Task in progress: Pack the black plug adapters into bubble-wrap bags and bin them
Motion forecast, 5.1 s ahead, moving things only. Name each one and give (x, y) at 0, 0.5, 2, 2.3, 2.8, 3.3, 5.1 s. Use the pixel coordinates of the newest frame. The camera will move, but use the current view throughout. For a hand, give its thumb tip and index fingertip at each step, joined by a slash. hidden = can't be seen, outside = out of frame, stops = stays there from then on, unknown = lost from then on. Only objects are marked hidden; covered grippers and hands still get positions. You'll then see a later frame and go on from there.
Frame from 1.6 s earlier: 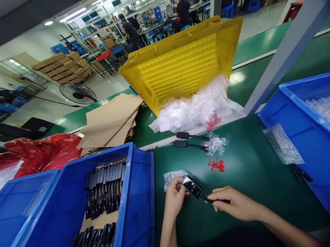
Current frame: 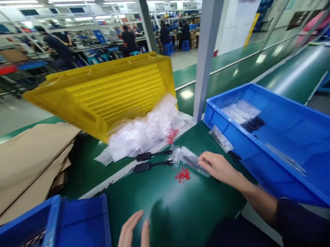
black plug adapter with cable: (195, 163) (214, 138) (199, 155) (199, 155) (199, 155) (199, 155) hidden
black plug adapter with cable: (143, 167) (143, 167) (135, 224) (136, 224) (131, 225) (139, 224) (153, 185)
bubble-wrap bag: (191, 160) (212, 136) (196, 153) (196, 153) (196, 153) (196, 153) hidden
right hand: (200, 162)/(201, 165) (216, 144)/(215, 134) (129, 224)/(117, 232) (130, 219)/(118, 225) (130, 227)/(119, 238) (127, 218)/(128, 227) (97, 206)/(95, 200)

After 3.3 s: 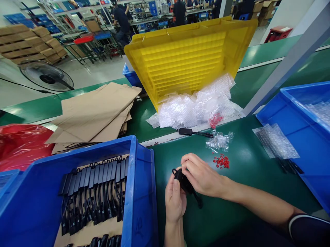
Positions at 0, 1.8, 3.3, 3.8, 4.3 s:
black plug adapter with cable: (184, 182) (195, 161) hidden (194, 179) (195, 173)
bubble-wrap bag: hidden (152, 120) (176, 158) (177, 162) (173, 160)
left hand: (175, 178)/(179, 169) (153, 120)/(153, 122) (186, 170)/(188, 171) (182, 177)/(185, 175) (180, 171)/(182, 175)
right hand: (186, 172)/(185, 179) (165, 153)/(160, 149) unknown

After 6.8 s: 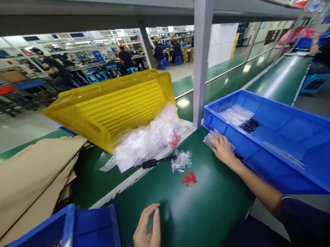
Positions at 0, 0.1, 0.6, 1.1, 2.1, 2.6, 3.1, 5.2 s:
black plug adapter with cable: (217, 141) (215, 143) (214, 149) (214, 149) (214, 149) (214, 149) (214, 149) hidden
black plug adapter with cable: (150, 163) (150, 163) (149, 165) (121, 240) (139, 238) (144, 233) (131, 239) (171, 189)
bubble-wrap bag: (213, 139) (212, 141) (212, 148) (212, 148) (212, 148) (212, 148) (212, 148) hidden
bubble-wrap bag: hidden hidden hidden hidden hidden hidden (90, 179) (110, 164)
right hand: (214, 147)/(211, 138) (210, 146)/(207, 137) (159, 164)/(159, 163) (137, 225)/(147, 231) (139, 228)/(130, 240) (138, 220)/(140, 228) (168, 181)/(168, 182) (186, 197)/(180, 211)

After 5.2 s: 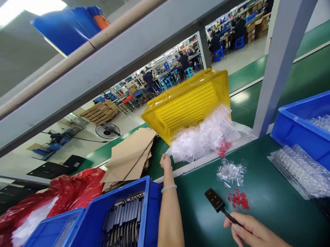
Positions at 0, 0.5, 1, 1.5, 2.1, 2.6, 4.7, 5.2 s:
black plug adapter with cable: (215, 200) (216, 196) (220, 190) (217, 195) (212, 218) (214, 212) (282, 165) hidden
bubble-wrap bag: (168, 152) (167, 153) (162, 145) (190, 195) (190, 204) (201, 203) (280, 161) hidden
stack of bubble-wrapped adapters: (302, 172) (302, 172) (302, 172) (302, 172) (302, 172) (302, 172) (286, 168) (313, 230)
left hand: (164, 151)/(162, 152) (159, 150)/(156, 151) (160, 152)/(160, 153) (209, 201)/(207, 202) (201, 212)/(201, 216) (214, 230)/(218, 232) unknown
right hand: (232, 222)/(223, 229) (232, 218)/(223, 225) (234, 209)/(219, 208) (234, 213)/(220, 213) (232, 239)/outside (232, 230)/(220, 215) (275, 172)/(294, 153) (292, 232)/(277, 198)

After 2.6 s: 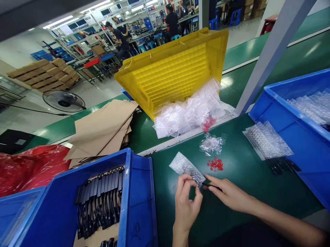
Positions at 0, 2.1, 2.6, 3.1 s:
black plug adapter with cable: (196, 176) (253, 138) hidden hidden
bubble-wrap bag: (186, 169) (252, 135) hidden hidden
stack of bubble-wrapped adapters: (268, 141) (258, 140) (269, 181) (268, 194)
right hand: (210, 187)/(200, 178) (247, 144)/(264, 128) (251, 183)/(245, 162) (275, 210)/(285, 216)

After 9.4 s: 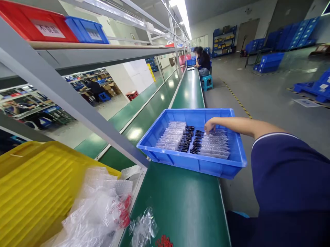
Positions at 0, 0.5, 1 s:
bubble-wrapped black adapter: (217, 132) (212, 124) outside
right hand: (204, 135)/(205, 134) (200, 122)/(201, 122) unknown

